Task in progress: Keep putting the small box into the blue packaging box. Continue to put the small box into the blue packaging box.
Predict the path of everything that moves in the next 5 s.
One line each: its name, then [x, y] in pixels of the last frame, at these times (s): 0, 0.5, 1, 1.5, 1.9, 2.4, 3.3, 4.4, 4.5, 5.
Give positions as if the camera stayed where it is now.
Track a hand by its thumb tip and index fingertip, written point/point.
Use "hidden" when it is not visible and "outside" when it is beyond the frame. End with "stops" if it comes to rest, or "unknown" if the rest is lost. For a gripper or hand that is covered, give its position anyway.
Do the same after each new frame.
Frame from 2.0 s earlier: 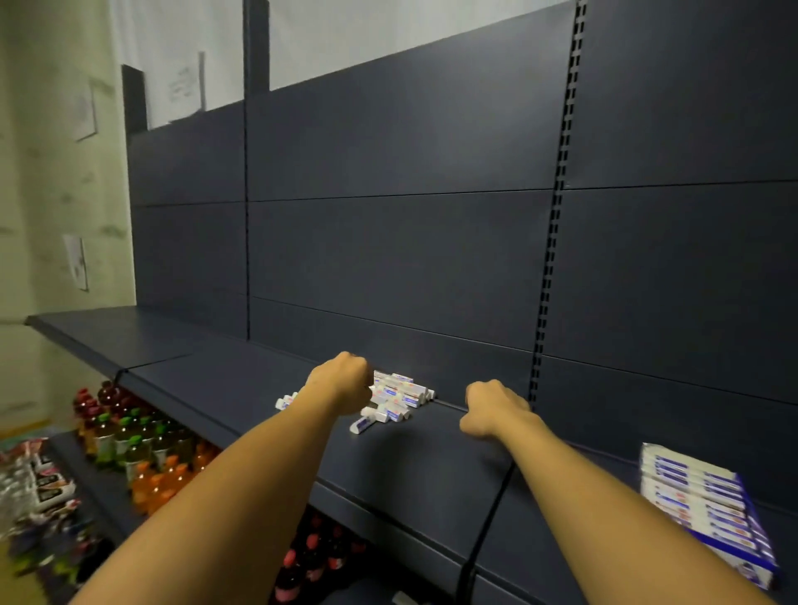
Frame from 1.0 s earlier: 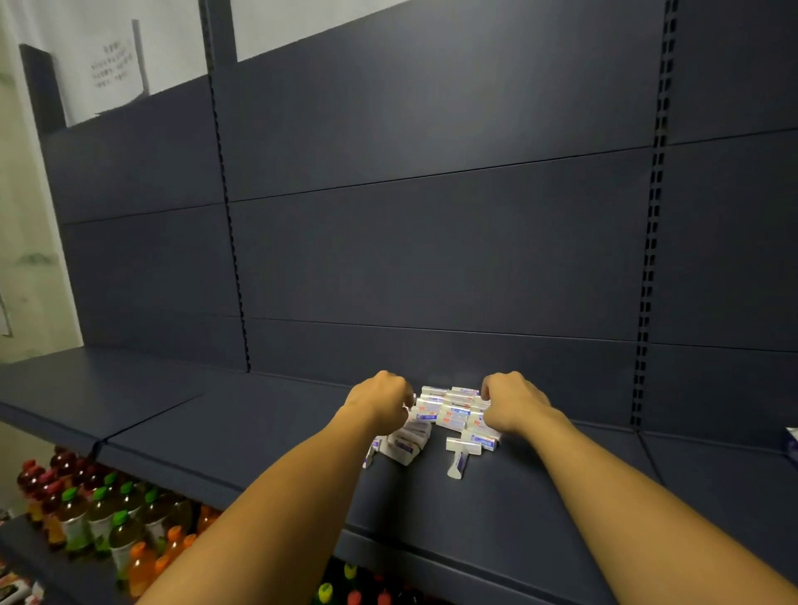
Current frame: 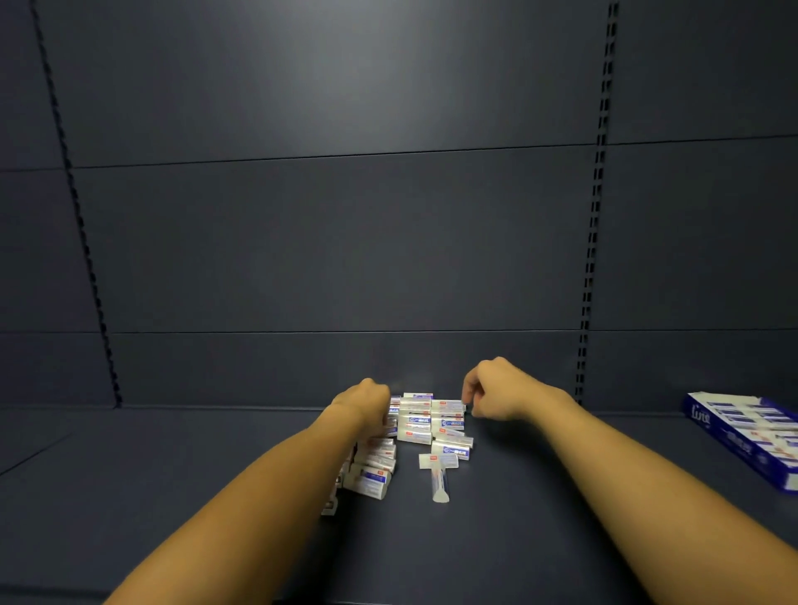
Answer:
small white and blue box: hidden hidden [389, 388] [452, 384] [526, 403] [651, 423] [754, 382] [755, 401] [751, 410] [758, 422]
small white and blue box: [451, 450] [448, 450] [452, 421] [537, 410] [640, 441] outside outside [774, 405] [774, 413] [779, 414]
left hand: [374, 420]/[374, 418] [378, 409]/[374, 403] [382, 393]/[380, 385] [439, 387]/[439, 383] [509, 402]/[510, 398] [629, 425]/[632, 420] [743, 384]/[729, 382] [749, 399]/[747, 388] [743, 405]/[741, 393] [759, 418]/[748, 404]
right hand: [481, 410]/[469, 409] [460, 467]/[458, 446] [463, 434]/[466, 416] [546, 421]/[556, 409] [653, 454]/[671, 438] outside outside [792, 418]/[786, 404] stops

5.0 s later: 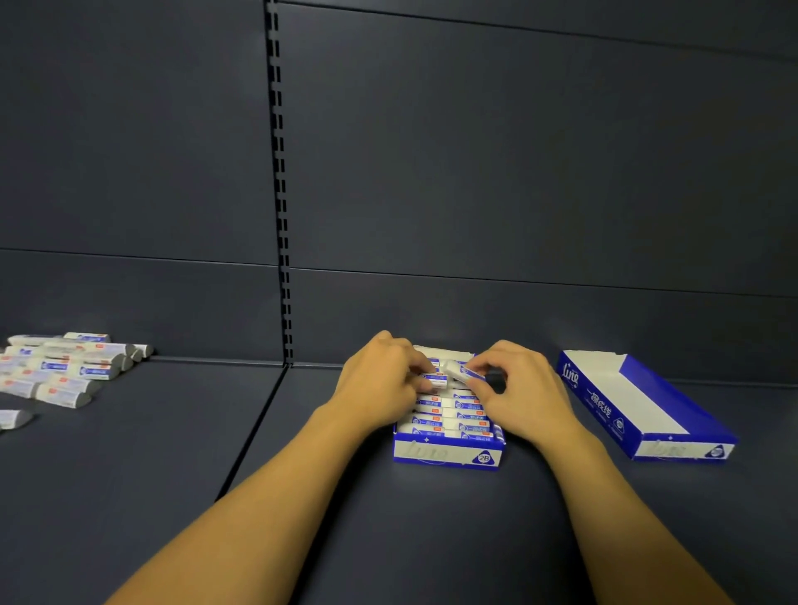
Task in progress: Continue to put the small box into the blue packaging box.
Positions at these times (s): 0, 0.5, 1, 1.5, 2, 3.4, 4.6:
small white and blue box: [464, 372] [463, 379] [461, 389] [460, 390] hidden hidden hidden
left hand: [430, 376]/[434, 360] [425, 380]/[423, 363] [423, 377]/[422, 364] [425, 382]/[419, 373] [333, 372]/[329, 370] outside [19, 352]/[52, 349]
right hand: [464, 381]/[469, 362] [463, 386]/[466, 363] [459, 393]/[463, 368] [462, 393]/[468, 385] [403, 385]/[410, 353] [17, 431]/[35, 406] [116, 339]/[108, 330]

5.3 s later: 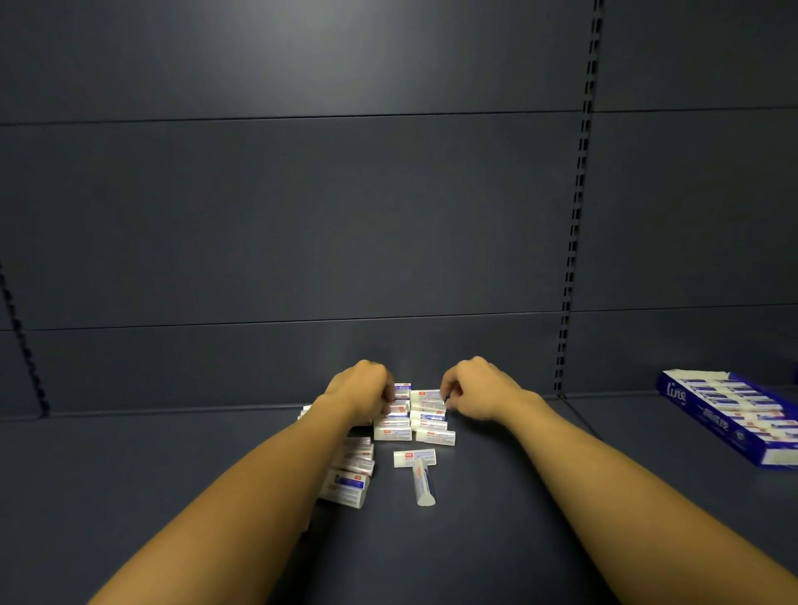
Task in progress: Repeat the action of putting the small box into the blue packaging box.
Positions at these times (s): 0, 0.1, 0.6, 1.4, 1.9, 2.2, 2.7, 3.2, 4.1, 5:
small white and blue box: hidden hidden [390, 414] [382, 408] [405, 391] [434, 386] [523, 394] [659, 434] [748, 384] [750, 393]
small white and blue box: [430, 418] [430, 418] [430, 418] [435, 421] [461, 399] [496, 397] [597, 413] [760, 463] outside [777, 398]
left hand: [377, 406]/[389, 402] [379, 408]/[387, 406] [379, 417]/[386, 411] [372, 415]/[380, 404] [400, 403]/[404, 390] [429, 399]/[433, 388] [519, 400]/[523, 386] [650, 435]/[651, 424] [742, 385]/[729, 373] [746, 398]/[733, 382]
right hand: [451, 402]/[443, 399] [443, 407]/[440, 401] [437, 416]/[438, 410] [453, 427]/[451, 415] [470, 421]/[466, 402] [505, 417]/[500, 401] [614, 429]/[601, 417] [792, 475]/[767, 464] outside [778, 406]/[774, 390]

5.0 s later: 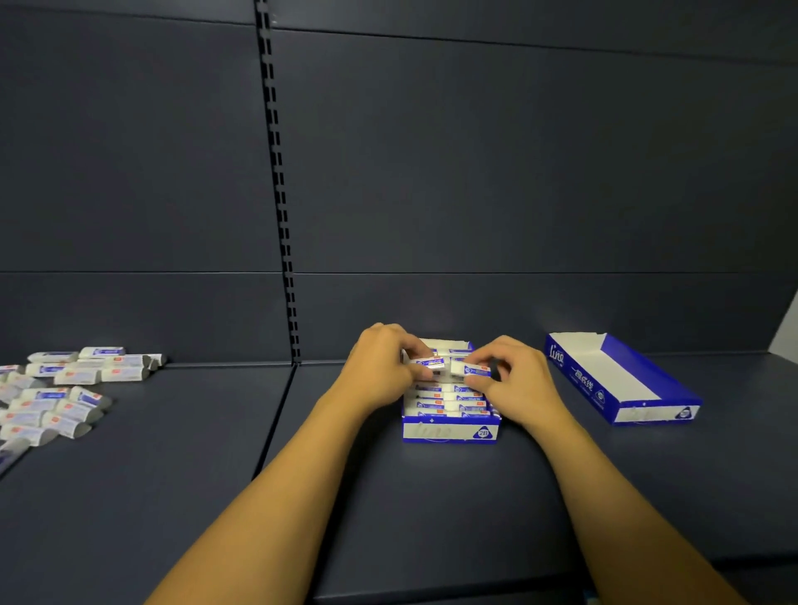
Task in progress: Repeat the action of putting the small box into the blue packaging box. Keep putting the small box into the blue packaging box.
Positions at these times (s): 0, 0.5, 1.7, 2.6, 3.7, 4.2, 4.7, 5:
small white and blue box: [429, 364] [430, 374] [431, 385] [424, 386] hidden hidden hidden hidden
small white and blue box: [470, 369] [465, 375] [462, 383] [458, 388] hidden hidden hidden hidden
left hand: [430, 369]/[430, 351] [430, 390]/[428, 369] [423, 381]/[423, 371] [378, 351]/[384, 341] outside outside outside outside
right hand: [466, 377]/[469, 360] [461, 381]/[462, 362] [457, 389]/[459, 368] [462, 366]/[457, 351] [219, 424]/[219, 421] [57, 454]/[64, 449] [53, 396]/[65, 381] [88, 381]/[86, 366]

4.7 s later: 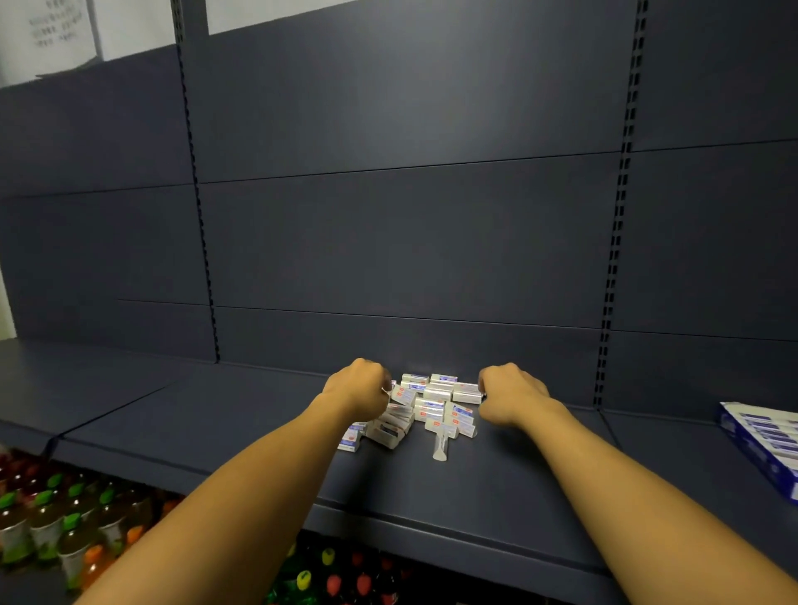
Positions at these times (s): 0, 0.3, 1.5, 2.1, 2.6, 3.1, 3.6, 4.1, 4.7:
small white and blue box: hidden [429, 403] [435, 403] [434, 398] [433, 401] [437, 386] [472, 370] [518, 395] [648, 424]
small white and blue box: hidden [460, 409] [457, 409] [462, 405] [466, 406] [480, 399] [517, 386] [589, 415] [777, 470]
left hand: [377, 393]/[388, 386] [396, 386]/[406, 381] [426, 399]/[437, 392] [425, 395]/[436, 387] [427, 393]/[434, 386] [433, 385]/[442, 372] [465, 368]/[478, 357] [510, 392]/[522, 385] [635, 420]/[648, 416]
right hand: [490, 403]/[485, 394] [484, 397]/[472, 386] [468, 409]/[459, 408] [463, 410]/[467, 402] [468, 410]/[474, 405] [482, 406]/[479, 392] [525, 393]/[520, 383] [599, 419]/[596, 413] [797, 485]/[782, 467]

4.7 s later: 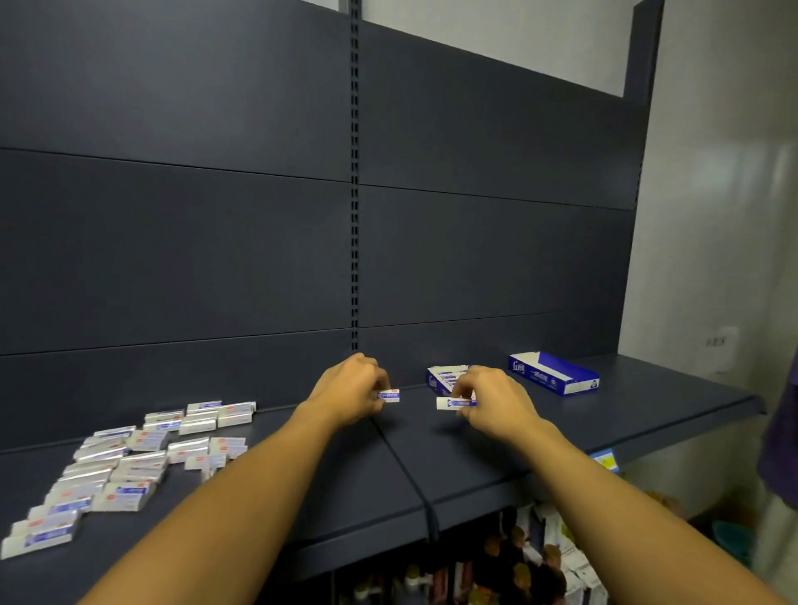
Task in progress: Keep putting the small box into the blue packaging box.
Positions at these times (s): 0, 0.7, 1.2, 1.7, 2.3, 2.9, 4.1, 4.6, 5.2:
small white and blue box: [388, 395] [458, 374] [465, 375] [462, 384] [465, 392] stops
small white and blue box: [454, 403] [514, 373] [490, 379] [479, 382] [480, 387] [479, 393] stops
left hand: [380, 395]/[387, 390] [456, 374]/[453, 363] [462, 370]/[460, 359] [462, 382]/[458, 371] [465, 388]/[461, 378] [465, 390]/[461, 380] [466, 392]/[461, 384] [464, 385]/[463, 382] [418, 371]/[417, 366]
right hand: [463, 409]/[456, 400] [518, 378]/[516, 366] [492, 382]/[491, 372] [483, 387]/[482, 376] [484, 389]/[481, 377] [483, 393]/[477, 382] [482, 393]/[480, 386] [483, 387]/[484, 385] [490, 371]/[486, 363]

